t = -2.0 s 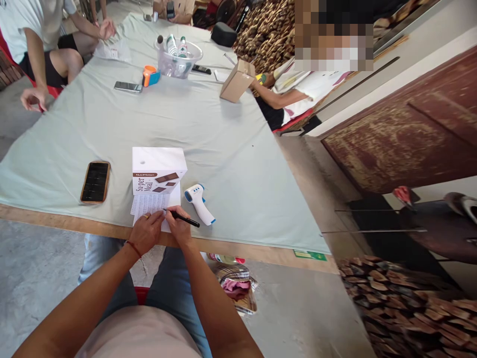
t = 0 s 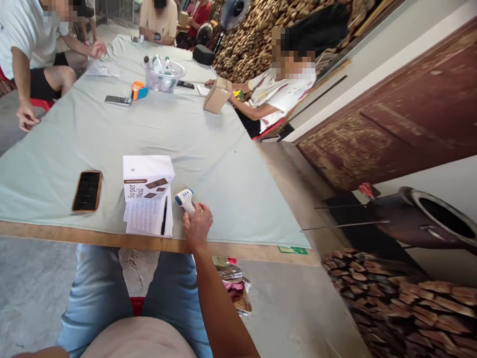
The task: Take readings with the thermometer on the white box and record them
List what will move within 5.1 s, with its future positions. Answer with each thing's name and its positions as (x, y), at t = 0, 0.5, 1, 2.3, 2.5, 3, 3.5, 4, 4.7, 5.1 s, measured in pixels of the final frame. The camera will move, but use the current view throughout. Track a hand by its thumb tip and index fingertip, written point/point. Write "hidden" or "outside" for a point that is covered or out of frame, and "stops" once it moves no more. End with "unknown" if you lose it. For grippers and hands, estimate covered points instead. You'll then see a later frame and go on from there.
white and blue infrared thermometer: (188, 205) (185, 202) (156, 204) (157, 204) (174, 206) (199, 215) (193, 208) (194, 215) stops
black pen: (164, 216) (164, 216) (164, 216) (164, 216) (164, 216) (164, 216) (164, 216) (171, 222) (175, 229) (176, 221)
right hand: (186, 214)/(190, 203) (179, 209)/(181, 202) (152, 208)/(152, 215) (155, 210)/(155, 218) (169, 213)/(167, 217) (192, 218)/(191, 215) (188, 215)/(195, 207) (171, 215)/(168, 204) (164, 217)/(160, 213) (161, 214)/(159, 214)

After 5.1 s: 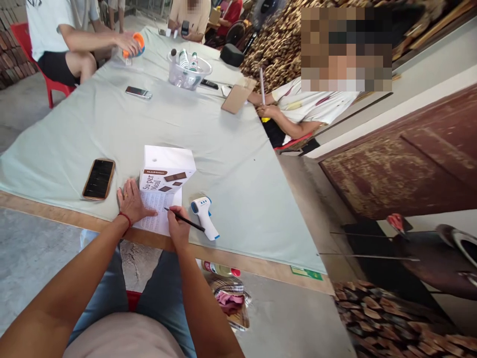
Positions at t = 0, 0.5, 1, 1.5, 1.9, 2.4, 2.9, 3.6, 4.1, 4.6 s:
white and blue infrared thermometer: (204, 217) (204, 217) (204, 217) (204, 217) (204, 217) (204, 217) (204, 217) (204, 217) (200, 205) (168, 187)
black pen: (185, 219) (182, 220) (182, 220) (182, 221) (184, 222) (184, 221) (184, 222) (171, 211) stops
white Super Meal box: (167, 169) (167, 169) (167, 169) (167, 169) (167, 169) (167, 169) (167, 169) (162, 170) (161, 166) (158, 158)
right hand: (170, 209)/(167, 209) (169, 214)/(167, 215) (169, 214)/(167, 216) (169, 214)/(167, 216) (171, 214)/(169, 216) (171, 215)/(169, 217) (171, 215)/(169, 218) (186, 208)/(180, 195) (195, 207)/(198, 204) (161, 191)/(161, 203)

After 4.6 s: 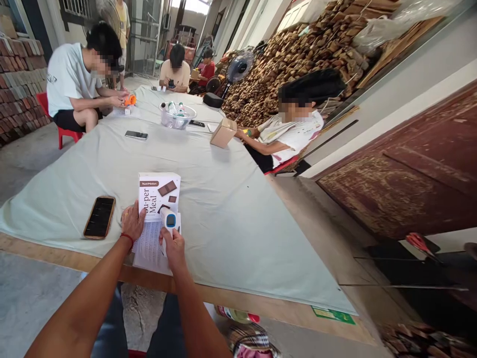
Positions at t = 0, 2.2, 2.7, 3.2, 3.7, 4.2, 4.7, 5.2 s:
white and blue infrared thermometer: (169, 225) (209, 247) (206, 246) (210, 254) stops
black pen: (174, 247) (174, 247) (174, 247) (174, 247) (184, 248) (188, 262) stops
white Super Meal box: (159, 195) (162, 198) (164, 202) (165, 206) stops
left hand: (144, 209)/(139, 200) (146, 212)/(143, 205) (146, 215)/(143, 205) (153, 243)/(141, 217) (159, 261)/(159, 251) (159, 264)/(166, 257) stops
right hand: (163, 228)/(163, 240) (203, 252)/(202, 253) (202, 252)/(206, 245) (185, 243)/(188, 241) (186, 250)/(182, 236) (172, 254)/(170, 250) stops

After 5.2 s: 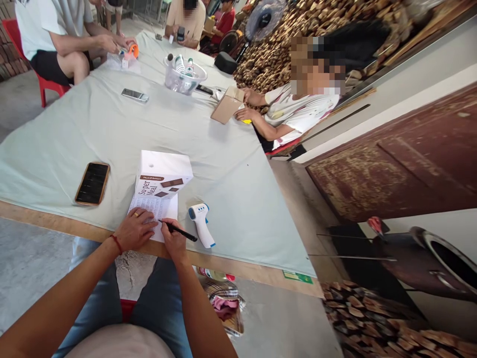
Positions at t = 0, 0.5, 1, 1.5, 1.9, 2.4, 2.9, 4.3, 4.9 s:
white and blue infrared thermometer: (201, 224) (201, 224) (201, 224) (201, 224) (201, 224) (196, 214) (199, 204) (165, 196) (178, 201)
black pen: (178, 230) (178, 230) (179, 231) (181, 232) (180, 237) (173, 218) stops
white Super Meal box: (164, 174) (164, 174) (164, 174) (164, 174) (164, 174) (164, 174) (160, 171) (158, 164) (159, 164)
left hand: (153, 232)/(158, 225) (152, 231)/(158, 225) (152, 231)/(157, 225) (152, 231)/(158, 225) (151, 231)/(155, 225) (140, 211)/(136, 212) (142, 185)/(138, 174) (139, 178)/(136, 173) (142, 179)/(137, 175)
right hand: (165, 223)/(161, 223) (165, 224)/(162, 222) (166, 224)/(162, 223) (167, 224)/(164, 223) (172, 222)/(167, 218) (191, 215)/(197, 205) (192, 206)/(189, 206) (157, 196)/(156, 204) (170, 204)/(168, 211)

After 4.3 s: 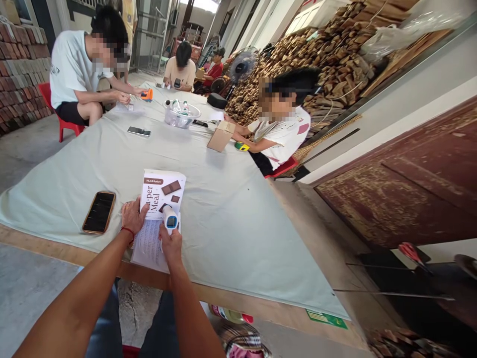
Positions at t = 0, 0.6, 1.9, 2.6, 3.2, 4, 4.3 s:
white and blue infrared thermometer: (170, 223) (182, 229) (206, 239) (208, 250) stops
black pen: (176, 248) (176, 248) (176, 248) (193, 271) (178, 268) stops
white Super Meal box: (162, 193) (163, 193) (166, 201) stops
left hand: (145, 205)/(142, 200) (148, 206)/(143, 202) (147, 222)/(139, 211) (156, 261)/(162, 260) stops
right hand: (161, 223)/(161, 231) (174, 232)/(172, 238) (189, 238)/(191, 234) (185, 250)/(185, 240) (168, 252)/(166, 255) stops

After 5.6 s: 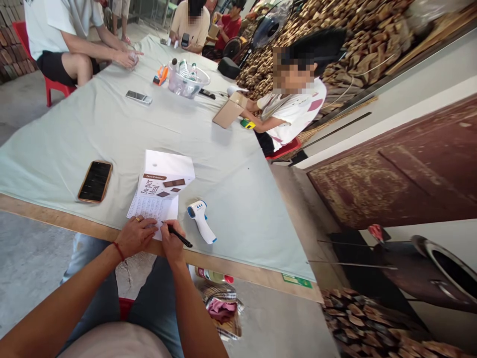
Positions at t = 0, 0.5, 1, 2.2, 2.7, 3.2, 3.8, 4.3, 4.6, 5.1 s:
white and blue infrared thermometer: (201, 221) (201, 221) (194, 211) (175, 189) (181, 191) (223, 214) (205, 213) (206, 223) stops
black pen: (177, 235) (177, 222) (177, 222) (177, 222) (177, 222) (177, 222) (177, 222) (177, 222) (184, 220) (189, 236)
left hand: (153, 232)/(157, 230) (141, 199)/(135, 189) unknown
right hand: (166, 224)/(164, 226) (188, 215)/(185, 201) (188, 217)/(189, 214) (165, 188)/(163, 193) (169, 197)/(168, 198) (210, 215)/(207, 216) (199, 218)/(202, 214) (176, 208)/(179, 207) (179, 216)/(176, 206) (180, 221)/(171, 213)

